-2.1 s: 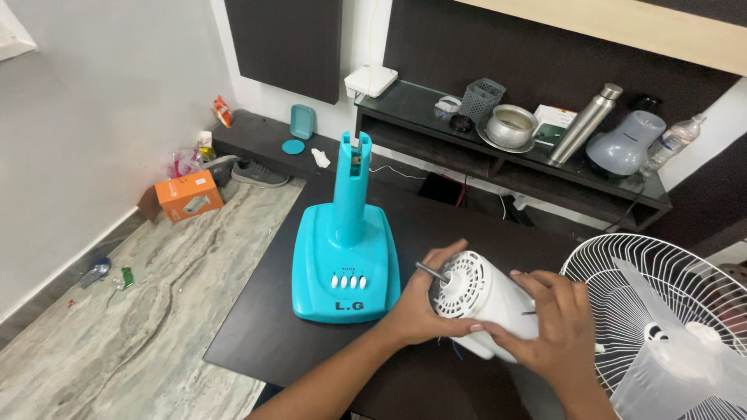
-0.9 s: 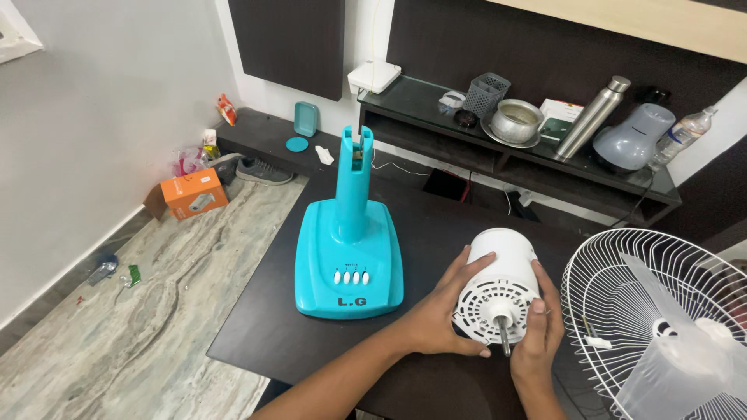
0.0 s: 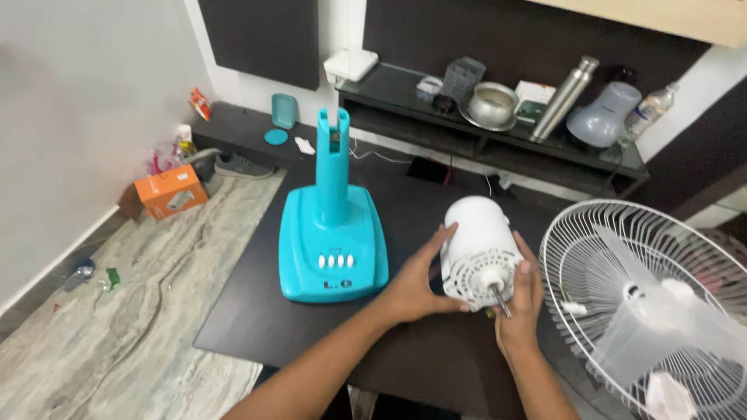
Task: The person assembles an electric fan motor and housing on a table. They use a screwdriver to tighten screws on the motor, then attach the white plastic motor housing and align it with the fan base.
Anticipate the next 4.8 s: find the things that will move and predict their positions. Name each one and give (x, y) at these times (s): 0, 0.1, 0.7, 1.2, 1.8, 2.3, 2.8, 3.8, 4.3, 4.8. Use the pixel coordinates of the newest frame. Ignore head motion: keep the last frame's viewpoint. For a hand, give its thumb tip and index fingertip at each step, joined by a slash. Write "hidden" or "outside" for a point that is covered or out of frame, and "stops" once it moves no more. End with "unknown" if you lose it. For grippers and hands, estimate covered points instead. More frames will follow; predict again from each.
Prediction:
left hand: (469, 311)/(455, 221) (470, 310)/(457, 222) (470, 310)/(457, 222) (465, 311)/(456, 220) (463, 307)/(458, 227) (465, 305)/(457, 227) (468, 308)/(469, 242) (455, 292)/(474, 244) (471, 313)/(454, 228) (476, 299)/(440, 230)
right hand: (527, 258)/(512, 235) (531, 261)/(516, 236) (532, 259)/(514, 236) (530, 257)/(513, 234) (532, 258)/(513, 237) (536, 257)/(514, 239) (549, 258)/(517, 254) (547, 256)/(514, 247) (534, 261)/(511, 260) (527, 235)/(512, 223)

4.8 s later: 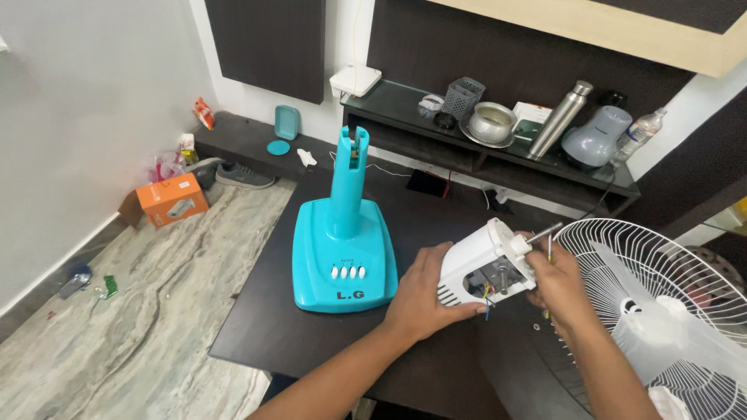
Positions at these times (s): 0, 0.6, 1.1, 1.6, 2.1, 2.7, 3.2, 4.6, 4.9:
left hand: (483, 312)/(446, 246) (476, 321)/(445, 236) (481, 316)/(444, 232) (478, 310)/(450, 238) (469, 303)/(447, 236) (465, 302)/(446, 237) (473, 310)/(441, 237) (469, 304)/(449, 238) (463, 305)/(447, 235)
right hand: (528, 252)/(513, 240) (506, 248)/(495, 232) (498, 303)/(506, 276) (496, 308)/(483, 290) (485, 306)/(471, 284) (487, 310)/(468, 285) (482, 313)/(463, 290) (485, 306)/(468, 285) (486, 304)/(467, 281)

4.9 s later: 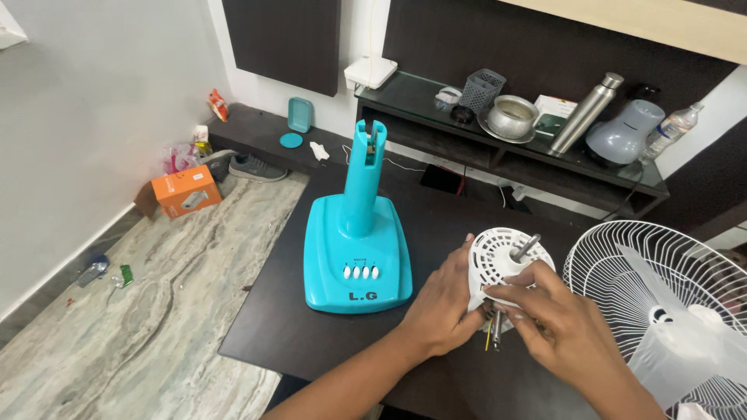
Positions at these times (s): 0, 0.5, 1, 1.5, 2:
white fan motor with housing: (505, 271) (509, 274) (509, 278) (512, 283) (511, 286)
left hand: (483, 312)/(467, 238) (480, 314)/(468, 238) (472, 298)/(476, 235) (471, 296)/(486, 250) (517, 332)/(491, 244)
right hand: (507, 313)/(488, 288) (503, 315)/(497, 296) (511, 333)/(505, 293) (520, 322)/(512, 299) (507, 322)/(498, 292)

